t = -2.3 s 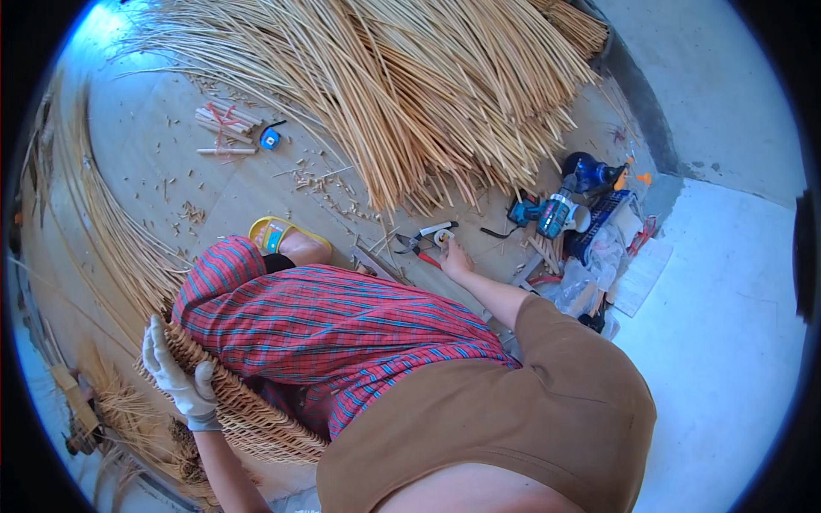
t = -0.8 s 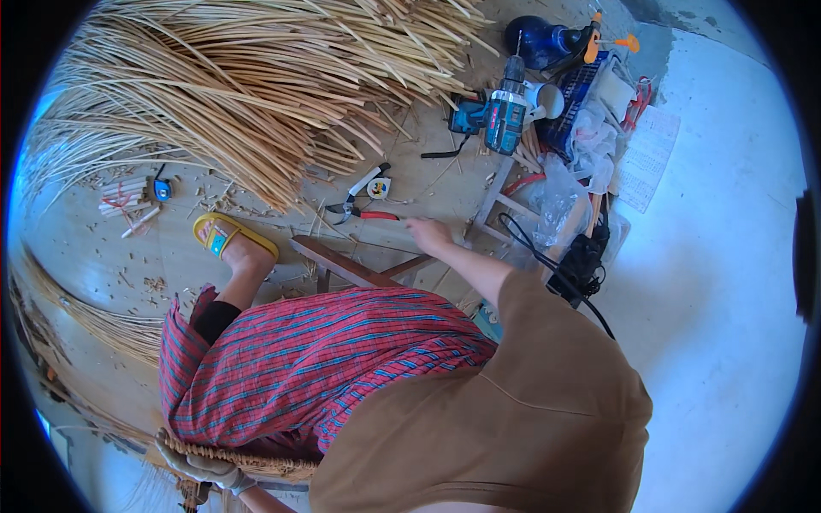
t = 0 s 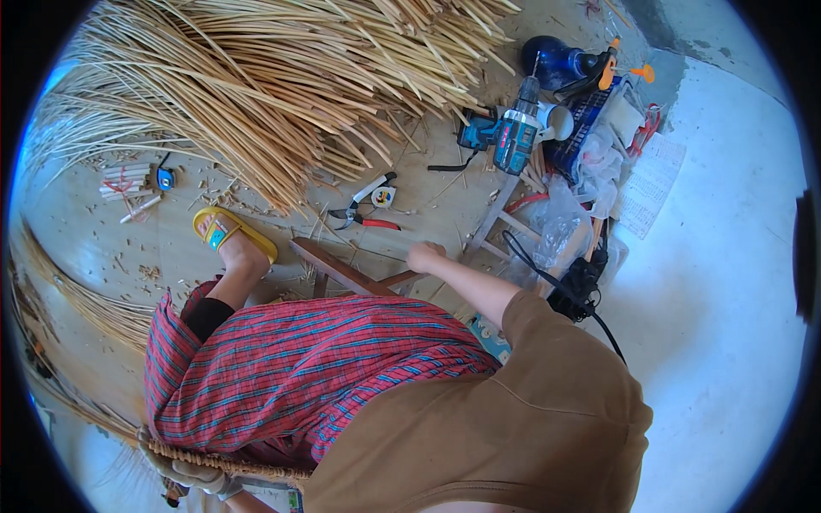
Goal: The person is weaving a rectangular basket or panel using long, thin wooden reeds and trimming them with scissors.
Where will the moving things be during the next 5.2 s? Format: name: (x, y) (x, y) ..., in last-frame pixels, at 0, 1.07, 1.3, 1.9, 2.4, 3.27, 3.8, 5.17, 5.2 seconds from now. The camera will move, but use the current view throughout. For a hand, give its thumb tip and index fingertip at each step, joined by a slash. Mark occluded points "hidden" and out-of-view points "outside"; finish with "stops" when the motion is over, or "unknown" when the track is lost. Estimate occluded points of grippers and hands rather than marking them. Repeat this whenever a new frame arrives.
rectangular woven reed panel with long stakes: (237, 468) (248, 466) (249, 468) (275, 484) (250, 478) (246, 462) (259, 473) (251, 449) (253, 454)
loose bundle of long reeds: (205, 113) (207, 112) (215, 110) (172, 89) stops
left hand: (170, 465)/(136, 440) (194, 467)/(164, 451) (200, 466)/(166, 448) (241, 484)/(221, 479) (244, 469)/(236, 465) (229, 487)/(217, 477) (244, 476)/(227, 470) (191, 430)/(159, 408) (190, 426)/(159, 406)
right hand: (410, 261)/(415, 259) (275, 204)/(290, 166) (281, 201)/(291, 169) (99, 319)/(93, 283) (265, 373)/(266, 363) (378, 282)/(385, 270) (226, 354)/(220, 352) (425, 257)/(424, 255) (415, 242)/(414, 242)

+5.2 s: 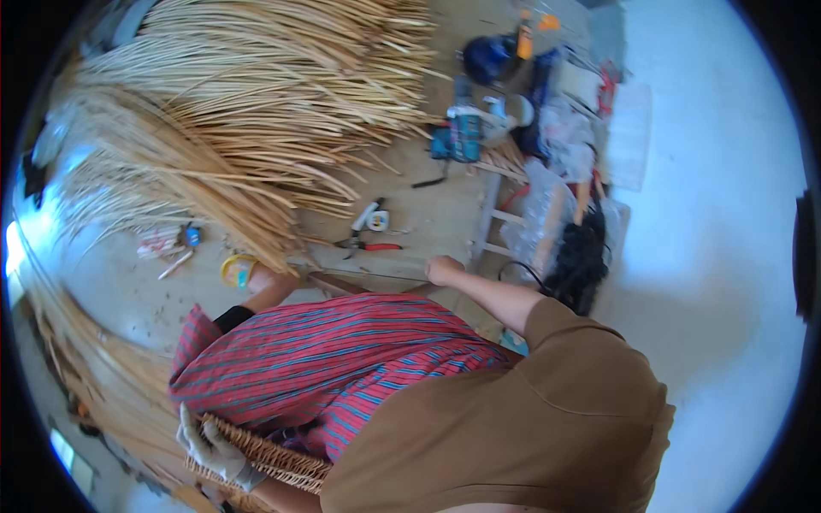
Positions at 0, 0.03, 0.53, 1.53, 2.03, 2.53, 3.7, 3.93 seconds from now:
rectangular woven reed panel with long stakes: (269, 457) (270, 460) (267, 485) (276, 480) stops
metal awl with wooden handle: hidden hidden hidden hidden hidden (258, 173) (245, 403) (254, 403)
loose bundle of long reeds: (192, 173) (192, 173) (174, 176) (164, 217) (152, 221) stops
left hand: (210, 431)/(185, 415) (210, 427)/(185, 412) (228, 427)/(202, 421) (253, 445)/(229, 444) (265, 443)/(237, 442) (263, 446)/(235, 444) (212, 432)/(190, 428) (202, 442)/(190, 429)
right hand: (432, 274)/(433, 274) (417, 262)/(419, 263) (258, 231)/(266, 181) (232, 204)/(230, 200) (235, 174)/(231, 173) (270, 170)/(255, 159) (264, 407)/(231, 401) (273, 409)/(244, 401)

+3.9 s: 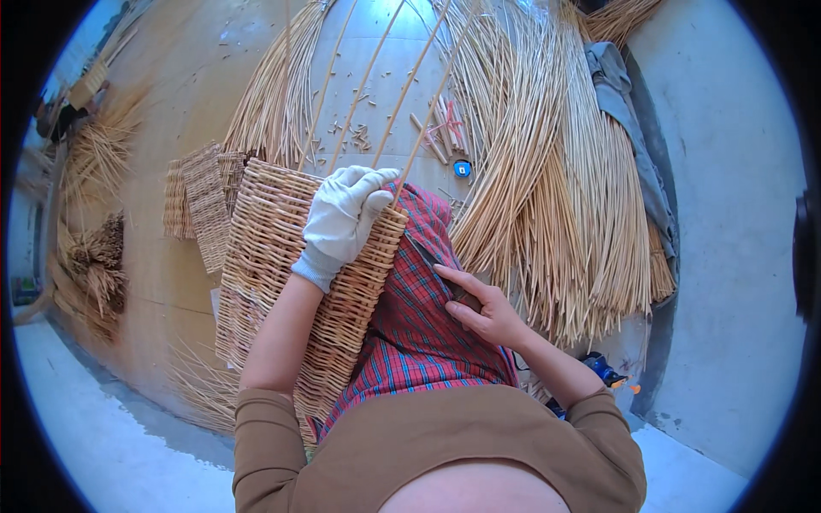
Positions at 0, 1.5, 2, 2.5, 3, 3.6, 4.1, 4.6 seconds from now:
rectangular woven reed panel with long stakes: (305, 292) (311, 272) (307, 261) (311, 245) (303, 250) (311, 269) (329, 274) (324, 267)
metal awl with wooden handle: (449, 285) (456, 257) (440, 255) (437, 252) (425, 248) (432, 269) (445, 244) (445, 244)
left hand: (390, 193)/(391, 171) (387, 217)/(395, 194) (383, 213)/(388, 187) (381, 206)/(386, 184) (374, 206)/(380, 181) (375, 201)/(380, 178) (368, 178)/(367, 178) (362, 178)/(366, 178)
right hand: (453, 309)/(440, 269) (479, 281)/(446, 257) (458, 275)/(426, 258) (450, 283)/(416, 257) (434, 268)/(399, 246) (444, 303)/(397, 255) (482, 251)/(484, 241) (513, 224)/(517, 223)

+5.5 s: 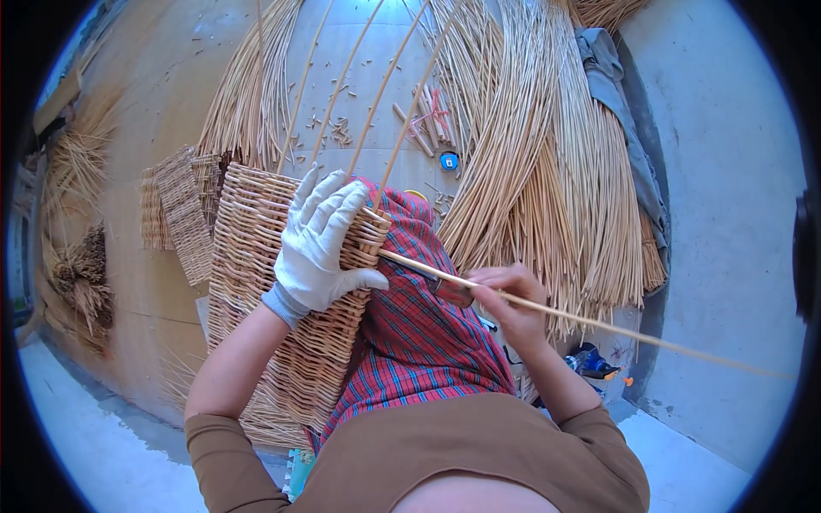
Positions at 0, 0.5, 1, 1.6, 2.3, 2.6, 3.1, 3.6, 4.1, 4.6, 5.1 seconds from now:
rectangular woven reed panel with long stakes: (289, 295) (289, 293) (292, 297) (298, 304) (297, 301) (296, 292) (295, 278) (293, 290) (311, 268) (323, 253) (309, 257)
metal awl with wooden handle: (436, 285) (420, 254) (454, 264) (475, 310) (428, 325) (424, 322) (421, 307) (424, 316) (453, 238) stops
long thin reed: (577, 319) (580, 211) stops
long thin reed: hidden hidden hidden hidden hidden hidden hidden hidden hidden (521, 172) (592, 235)
left hand: (390, 285)/(367, 186) (390, 271)/(358, 178) (394, 276)/(363, 181) (373, 219)/(372, 184) (361, 229)/(368, 195) (375, 229)/(373, 183) (372, 227)/(369, 184) (376, 227)/(377, 185) (345, 262)/(343, 206) (345, 257)/(336, 205) (369, 276)/(359, 215)
right hand: (480, 286)/(486, 281) (424, 264)/(400, 237) (461, 288)/(462, 275) (479, 308)/(458, 305) (439, 341)/(418, 313) (437, 344)/(416, 313) (432, 328)/(408, 302) (424, 333)/(395, 296) (462, 246)/(447, 235) (487, 235)/(496, 224) (506, 258)/(522, 244)

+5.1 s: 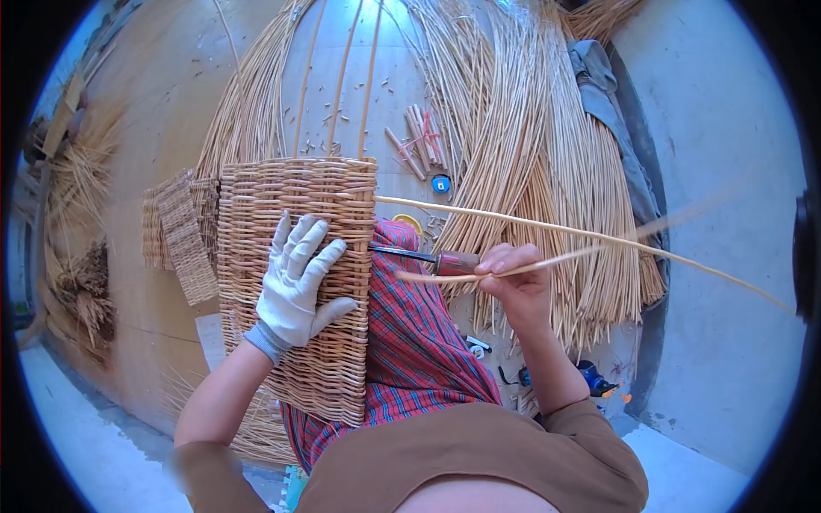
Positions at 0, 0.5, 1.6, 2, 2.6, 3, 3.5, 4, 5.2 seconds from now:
rectangular woven reed panel with long stakes: (295, 282) (295, 274) (296, 277) (297, 277) (295, 273) (296, 266) (300, 258) (309, 268) (301, 281)
metal awl with wooden handle: (436, 260) (436, 260) (492, 278) (432, 310) (427, 300) (417, 284) (418, 288) (429, 291) (429, 291)
long thin reed: (571, 255) (558, 273) (554, 255) stops
left hand: (353, 301)/(342, 242) (351, 302)/(340, 242) (352, 297)/(325, 224) (361, 310)/(344, 226) (357, 309)/(343, 228) (357, 308)/(338, 228) (358, 308)/(340, 227) (340, 307)/(316, 242) (345, 303)/(341, 278)
right hand: (484, 282)/(501, 268) (445, 272)/(448, 263) (483, 309)/(477, 285) (451, 338)/(423, 306) (455, 325)/(421, 305) (429, 307)/(399, 290) (420, 305)/(384, 295) (482, 260)/(490, 259) (454, 282)/(454, 281)

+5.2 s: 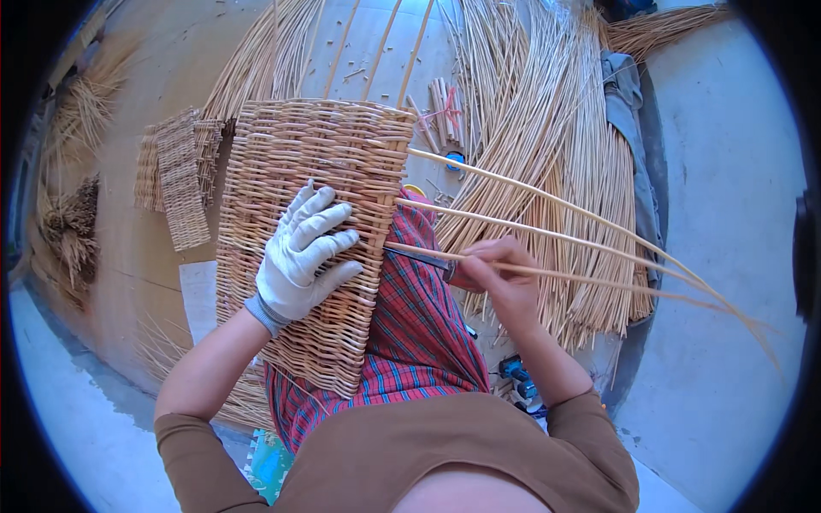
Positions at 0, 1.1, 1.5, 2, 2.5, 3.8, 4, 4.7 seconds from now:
rectangular woven reed panel with long stakes: (308, 237) (301, 244) (310, 239) (307, 236) (310, 228) (331, 202) (306, 205) (322, 213)
metal awl with wooden handle: (449, 268) (471, 303) (439, 313) (436, 305) (432, 294) (470, 277) stops
long thin reed: (577, 278) (557, 280) stops
long thin reed: hidden hidden hidden hidden hidden hidden (532, 178) (574, 333)
left hand: (352, 268)/(353, 239) (355, 274)/(351, 215) (365, 317)/(365, 215) (366, 315)/(365, 216) (365, 321)/(364, 221) (348, 283)/(330, 208) (340, 283)/(319, 207) (360, 272)/(351, 203)
right hand: (472, 262)/(472, 261) (480, 333)/(476, 304) (451, 340)/(429, 307) (453, 328)/(426, 298) (443, 317)/(417, 291) (464, 236)/(481, 225) (490, 227)/(499, 228) (497, 296)/(508, 293)

